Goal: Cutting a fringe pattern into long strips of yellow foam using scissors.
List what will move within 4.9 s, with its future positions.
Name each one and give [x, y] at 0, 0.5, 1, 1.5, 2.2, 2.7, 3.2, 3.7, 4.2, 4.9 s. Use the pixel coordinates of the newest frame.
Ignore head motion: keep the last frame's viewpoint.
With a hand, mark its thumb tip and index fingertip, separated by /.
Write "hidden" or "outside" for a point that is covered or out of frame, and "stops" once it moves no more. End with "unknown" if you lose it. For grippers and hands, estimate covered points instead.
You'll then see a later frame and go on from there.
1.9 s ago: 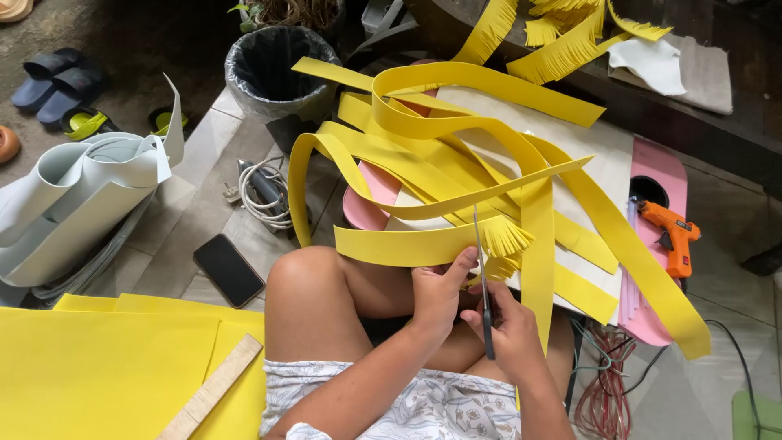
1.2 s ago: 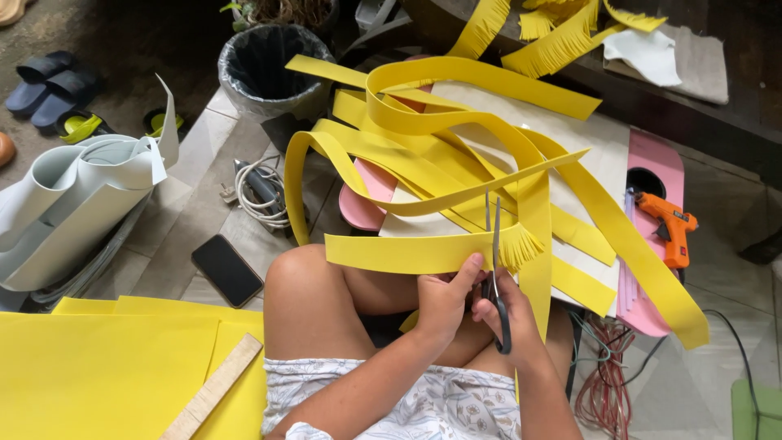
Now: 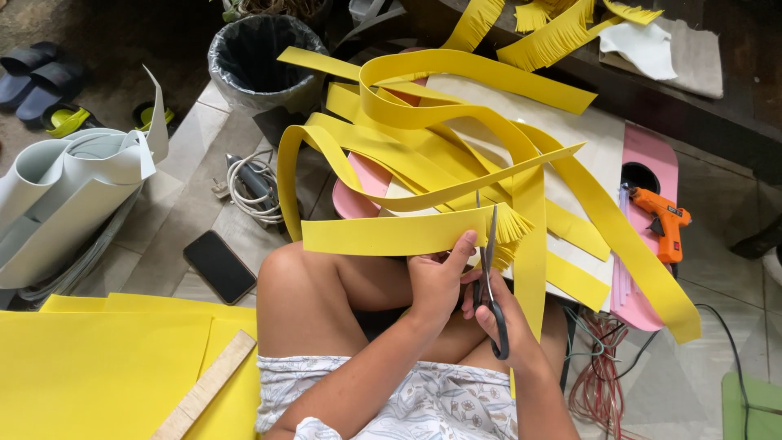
partly fringed yellow foam strip: [455, 229] [453, 229] [452, 229] [454, 230] [448, 229] [450, 238] [456, 249] [449, 239] stops
left hand: [468, 237]/[469, 241] [470, 235]/[469, 238] [468, 237]/[467, 243] [468, 236]/[468, 246] [460, 237]/[465, 242] [465, 245]/[463, 255] [467, 257]/[468, 262] [460, 246]/[463, 252] stops
right hand: [479, 308]/[463, 277] [470, 298]/[468, 281] [464, 299]/[468, 282] [462, 302]/[469, 281] [451, 305]/[466, 275] [458, 307]/[462, 289] [478, 311]/[466, 281] [474, 321]/[460, 288] [462, 310]/[463, 293] [467, 316]/[460, 290]

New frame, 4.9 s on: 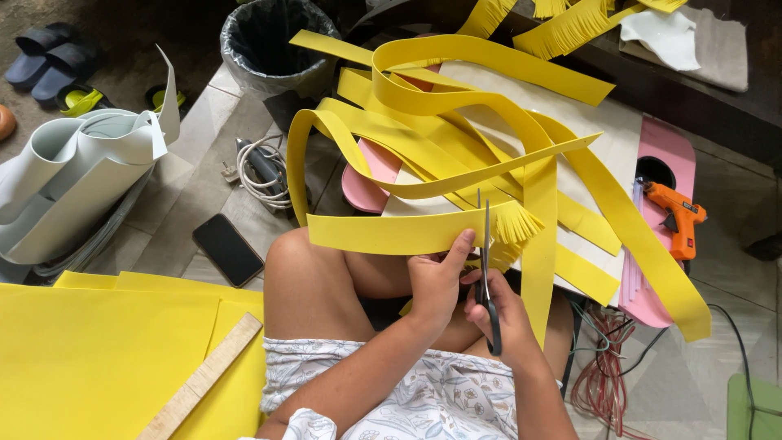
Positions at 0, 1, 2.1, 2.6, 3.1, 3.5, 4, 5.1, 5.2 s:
right hand: [473, 307]/[466, 281] [464, 303]/[470, 283] [459, 302]/[469, 283] [467, 309]/[465, 282] [466, 311]/[463, 284] [459, 302]/[465, 284] [456, 300]/[463, 276] [469, 309]/[466, 279] [465, 304]/[467, 278]

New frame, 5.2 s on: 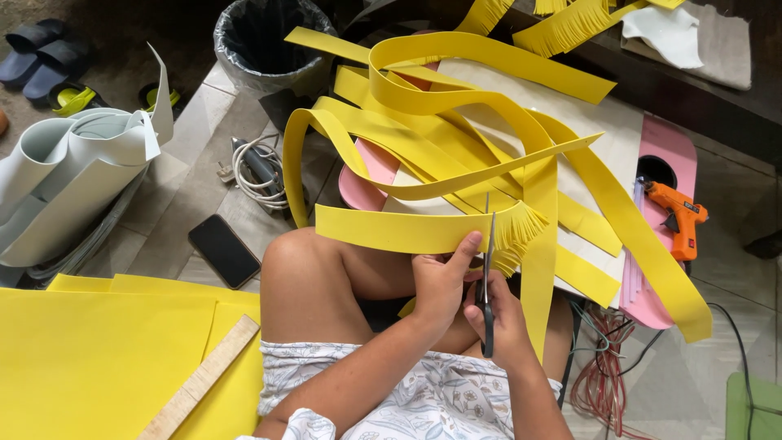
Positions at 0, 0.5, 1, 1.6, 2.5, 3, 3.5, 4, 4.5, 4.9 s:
left hand: [475, 239]/[473, 240] [472, 240]/[470, 243] [471, 239]/[470, 244] [463, 244]/[465, 251] [466, 243]/[465, 248] [458, 241]/[459, 256] [455, 237]/[456, 246] [456, 239]/[457, 247] [456, 242]/[457, 248] [462, 244]/[462, 249]

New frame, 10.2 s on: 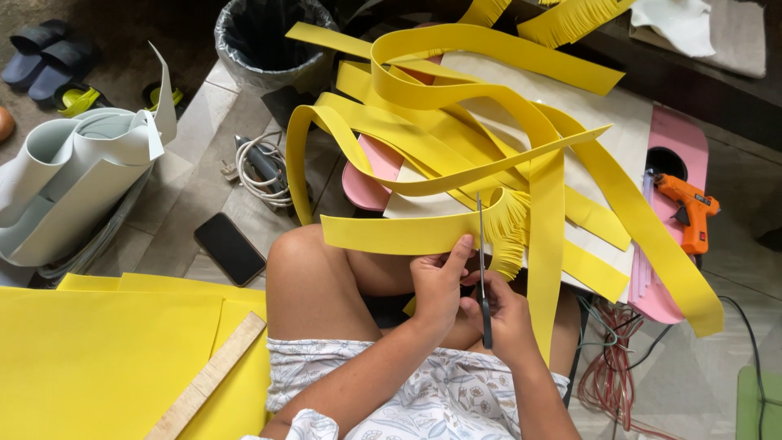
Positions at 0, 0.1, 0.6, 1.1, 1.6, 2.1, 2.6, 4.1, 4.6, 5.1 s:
partly fringed yellow foam strip: [456, 231] [453, 231] [457, 233] [456, 235] [455, 234] [457, 231] [458, 233] [464, 244] [464, 251] [463, 251]
left hand: [466, 241]/[470, 247] [464, 240]/[468, 244] [467, 242]/[472, 245] [468, 244]/[474, 244] [468, 243]/[469, 247] [462, 243]/[462, 242] [465, 243]/[467, 247] [472, 254]/[476, 260] [473, 261]/[475, 272] [475, 260]/[475, 269]
right hand: [459, 301]/[467, 283] [459, 302]/[468, 284] [456, 307]/[469, 282] [457, 308]/[471, 279] [460, 310]/[471, 280] [463, 303]/[472, 286] [462, 307]/[469, 286] [473, 307]/[472, 276] [477, 303]/[471, 280] [471, 299]/[467, 281]

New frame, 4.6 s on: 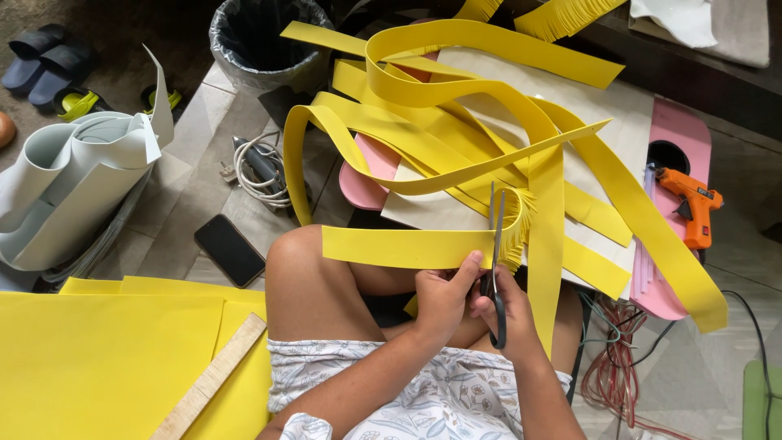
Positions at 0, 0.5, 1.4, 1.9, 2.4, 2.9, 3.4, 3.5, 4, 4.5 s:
partly fringed yellow foam strip: [466, 248] [464, 248] [454, 234] stops
left hand: [474, 258]/[477, 269] [476, 257]/[476, 266] [463, 243]/[467, 246] [460, 243]/[462, 250] [461, 242]/[461, 255] [469, 247]/[470, 246] [466, 244]/[466, 244] [467, 246]/[469, 244] [466, 245]/[466, 245] [466, 246]/[464, 252]
right hand: [479, 301]/[474, 277] [473, 296]/[469, 278] [460, 309]/[460, 282] [462, 308]/[464, 284] [454, 305]/[465, 284] [452, 309]/[466, 277] [455, 310]/[467, 276] [451, 311]/[468, 277] [457, 310]/[469, 279] [456, 307]/[467, 284]

